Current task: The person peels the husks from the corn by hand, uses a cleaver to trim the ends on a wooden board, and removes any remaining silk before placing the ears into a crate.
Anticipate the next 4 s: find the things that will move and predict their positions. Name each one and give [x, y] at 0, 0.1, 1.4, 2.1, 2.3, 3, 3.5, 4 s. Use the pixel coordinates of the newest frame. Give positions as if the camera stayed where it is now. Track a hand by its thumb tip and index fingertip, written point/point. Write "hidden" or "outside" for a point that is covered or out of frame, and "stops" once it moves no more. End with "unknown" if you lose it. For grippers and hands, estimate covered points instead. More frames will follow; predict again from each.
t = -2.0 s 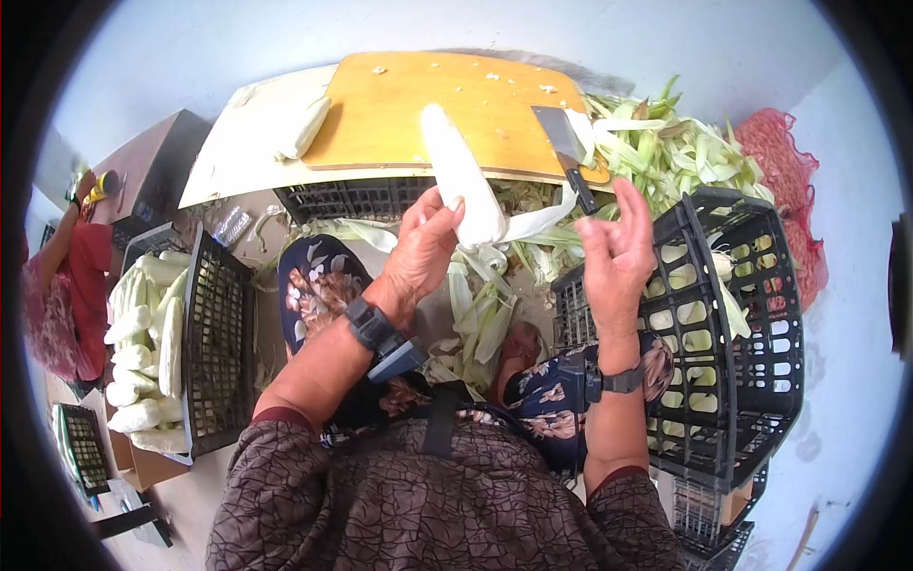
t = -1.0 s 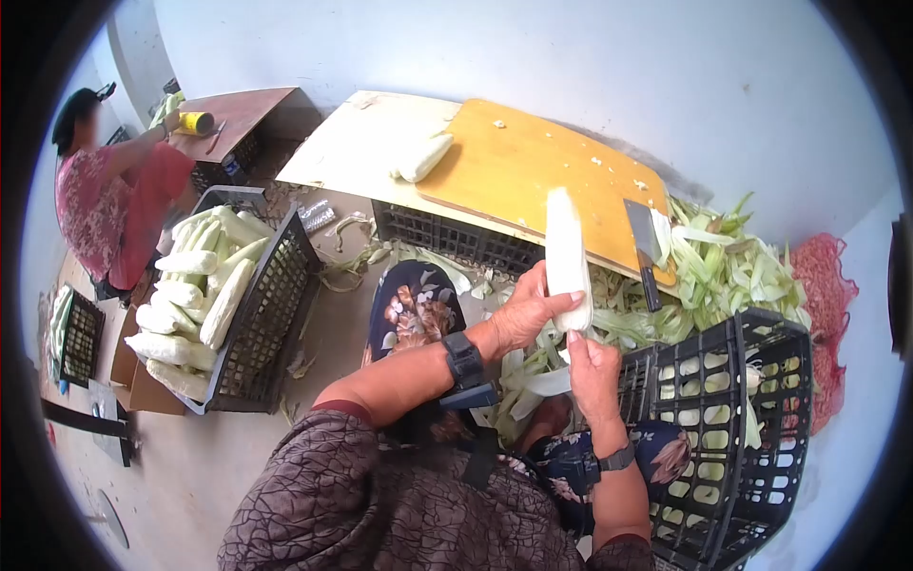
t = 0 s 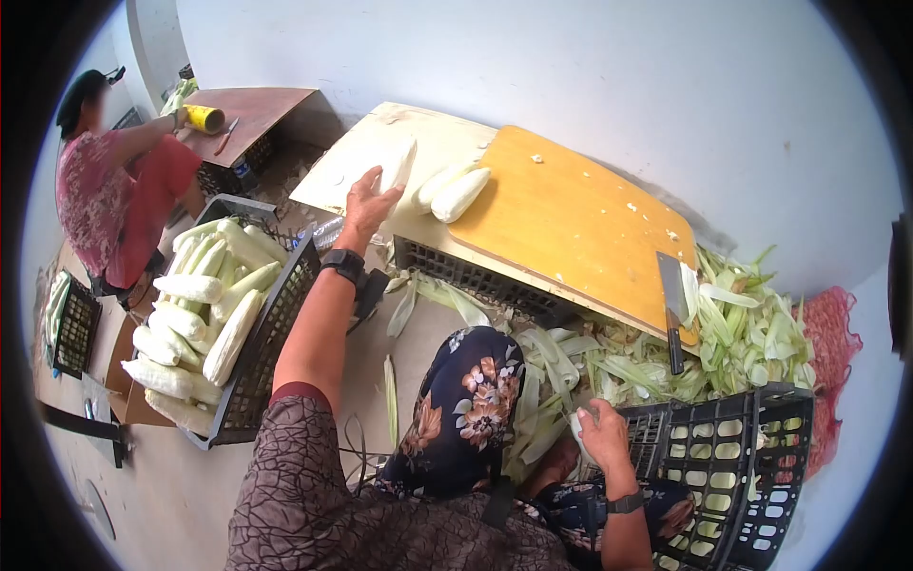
pale ear of corn: [398, 171] [401, 168] [421, 190] stops
light green ear of corn: hidden hidden hidden [729, 496] [729, 496] [720, 489] [729, 481] [788, 486]
corn husk leaf: [579, 427] [561, 440] hidden hidden hidden hidden hidden hidden
left hand: [401, 187]/[378, 169] [404, 189]/[384, 172] [381, 184]/[366, 180] [472, 174]/[462, 158] [588, 225]/[584, 211] [659, 394]/[659, 389] [642, 395]/[640, 392] [644, 393]/[641, 389]
right hand: [581, 412]/[591, 404] [574, 417]/[584, 410] [782, 432]/[778, 429] [765, 471]/[767, 474] [748, 484]/[749, 484] [705, 511]/[714, 513] [710, 501]/[711, 510] [797, 487]/[781, 500]

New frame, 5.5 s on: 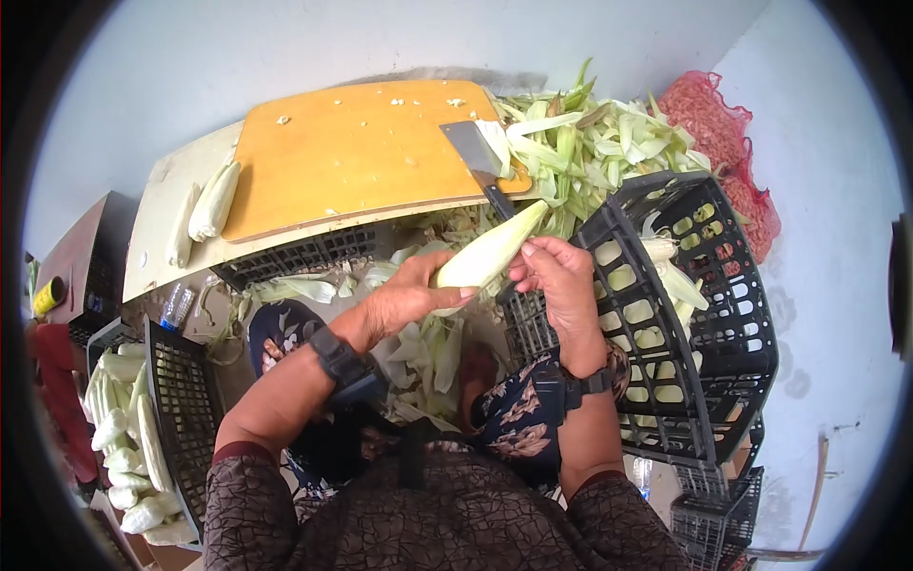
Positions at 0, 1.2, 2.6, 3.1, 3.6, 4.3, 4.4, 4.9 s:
light green ear of corn: [489, 250] [476, 254] [452, 287] [445, 273] [482, 252] [486, 279] [486, 283] [471, 303]
left hand: [472, 296]/[468, 269] [456, 294]/[458, 272] [451, 308]/[451, 298] [435, 285]/[450, 289] [473, 294]/[472, 262] [482, 317]/[492, 297] [476, 304]/[492, 299] [451, 278]/[482, 298]
right hand: [529, 246]/[516, 249] [504, 260]/[493, 261] [514, 265]/[517, 271] [518, 257]/[515, 256] [508, 233]/[504, 230] [519, 255]/[514, 254] [522, 255]/[513, 249] [510, 271]/[494, 263]

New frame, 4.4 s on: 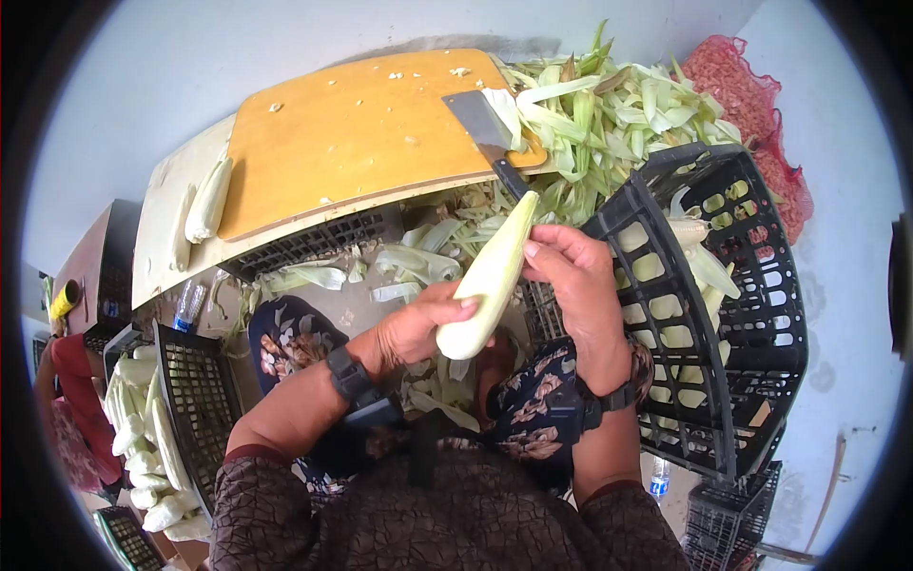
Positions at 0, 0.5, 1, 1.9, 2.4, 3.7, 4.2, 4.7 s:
light green ear of corn: [488, 280] [473, 300] [482, 290] [465, 283] [462, 281] [466, 292] stops
left hand: [476, 304]/[499, 292] [450, 272]/[488, 291] [473, 297]/[475, 280] [459, 286]/[472, 274] [444, 274]/[473, 273] [467, 304]/[474, 281] [460, 292]/[475, 278] [458, 294]/[474, 286]
right hand: [530, 245]/[520, 237] [516, 265]/[498, 255] [516, 254]/[510, 254] [503, 263]/[498, 270] [507, 262]/[497, 270] [511, 259]/[498, 261] stops

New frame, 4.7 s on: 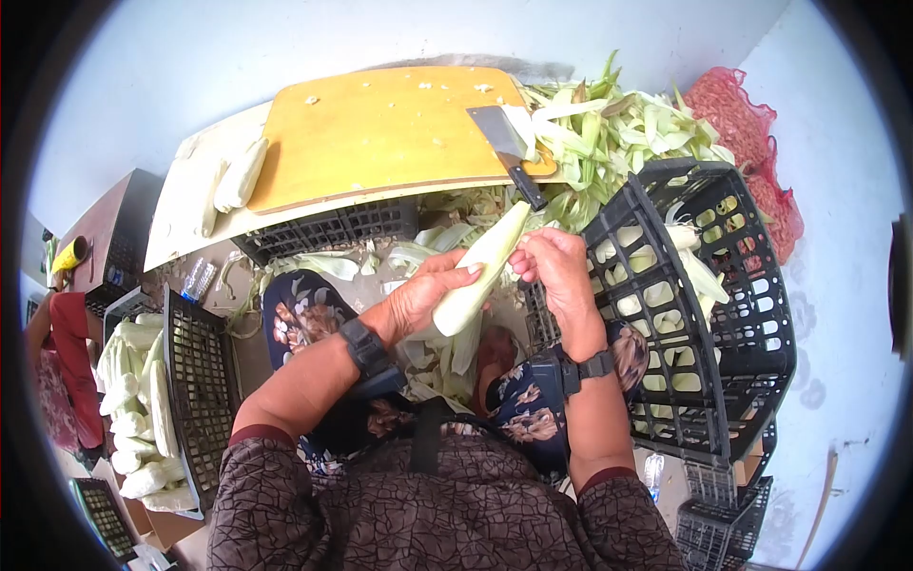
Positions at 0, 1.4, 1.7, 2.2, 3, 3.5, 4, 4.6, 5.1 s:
light green ear of corn: [479, 271] [485, 275] [486, 276] [487, 278] [490, 271] [477, 278] [466, 290] stops
left hand: [478, 269]/[491, 267] [481, 273]/[493, 272] [484, 277]/[494, 271] [482, 276]/[493, 276] [485, 279]/[497, 260] [488, 274]/[496, 248] [475, 260]/[481, 253] stops
right hand: [528, 239]/[515, 246] [533, 234]/[520, 243] [533, 237]/[521, 241] [536, 243]/[522, 251] [535, 247]/[524, 254] [513, 259]/[502, 266] [492, 266]/[484, 278] [477, 249]/[477, 276] [488, 250]/[481, 273]

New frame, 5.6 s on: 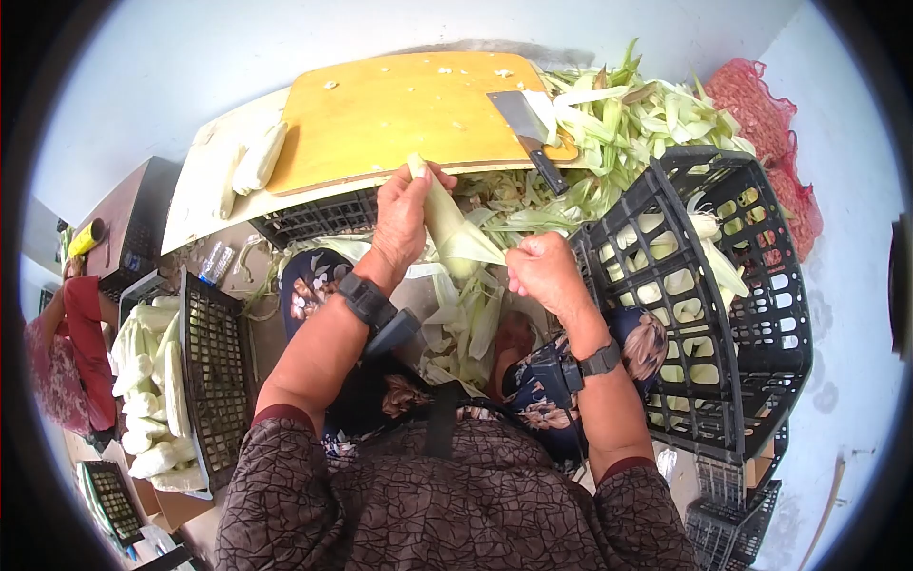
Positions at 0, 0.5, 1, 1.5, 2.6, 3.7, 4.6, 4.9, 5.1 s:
light green ear of corn: [444, 218] [403, 188] [405, 188] [454, 222] [474, 216] [493, 243] stops
corn husk leaf: [475, 246] [480, 249] [525, 340] stops
left hand: [428, 172]/[442, 171] [358, 143]/[369, 139] [343, 143]/[363, 140] [410, 153]/[439, 161] [477, 222]/[490, 203] [505, 276]/[501, 235] [501, 261]/[506, 232] [500, 248]/[499, 229] [499, 248]/[500, 231]
right hand: [511, 256]/[509, 273] [521, 281]/[526, 280] [502, 231]/[511, 248] [472, 257]/[470, 260] [505, 238]/[502, 239] [520, 242]/[522, 245] [515, 248]/[512, 250] stops

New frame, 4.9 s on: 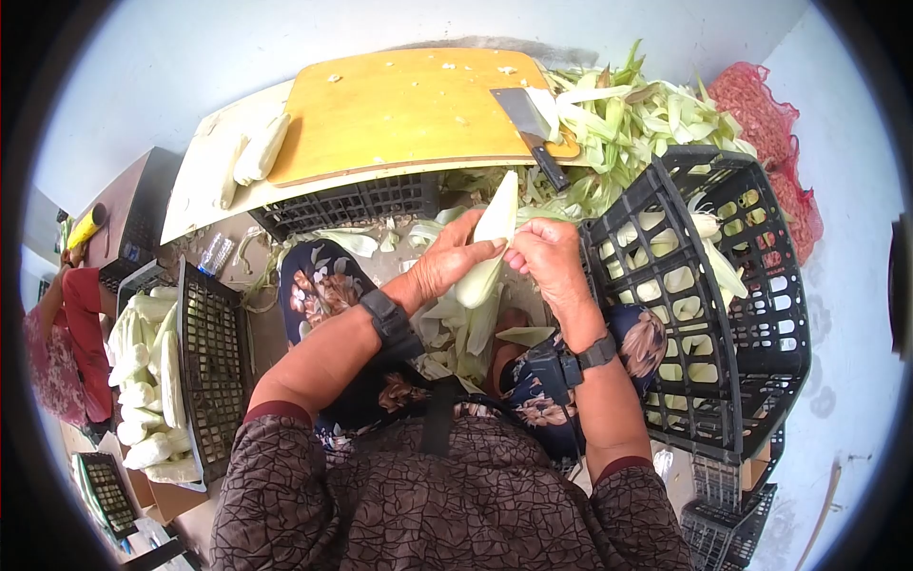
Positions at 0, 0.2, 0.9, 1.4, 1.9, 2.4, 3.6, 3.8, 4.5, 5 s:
light green ear of corn: [489, 240] [488, 240] [498, 241] [495, 248] [482, 238] [486, 236] [382, 165] [404, 169] [428, 186] [455, 206]
corn husk leaf: hidden hidden hidden hidden [515, 228] [509, 238] [557, 226] [512, 239] [486, 294] [458, 351]
left hand: [501, 242]/[501, 223] [500, 242]/[502, 225] [505, 262]/[493, 233] [506, 264]/[504, 239] [491, 239]/[497, 220] [492, 230]/[511, 223] [334, 151]/[360, 141] [349, 154]/[383, 143] [378, 156]/[416, 154] [421, 167]/[451, 173]
right hand: [514, 239]/[510, 248] [515, 238]/[508, 246] [531, 231]/[534, 239] [535, 227]/[535, 242] [534, 209]/[522, 223] [528, 212]/[507, 236] [619, 207]/[605, 209] [550, 225]/[534, 234] [495, 260]/[505, 250] [478, 252]/[489, 233]

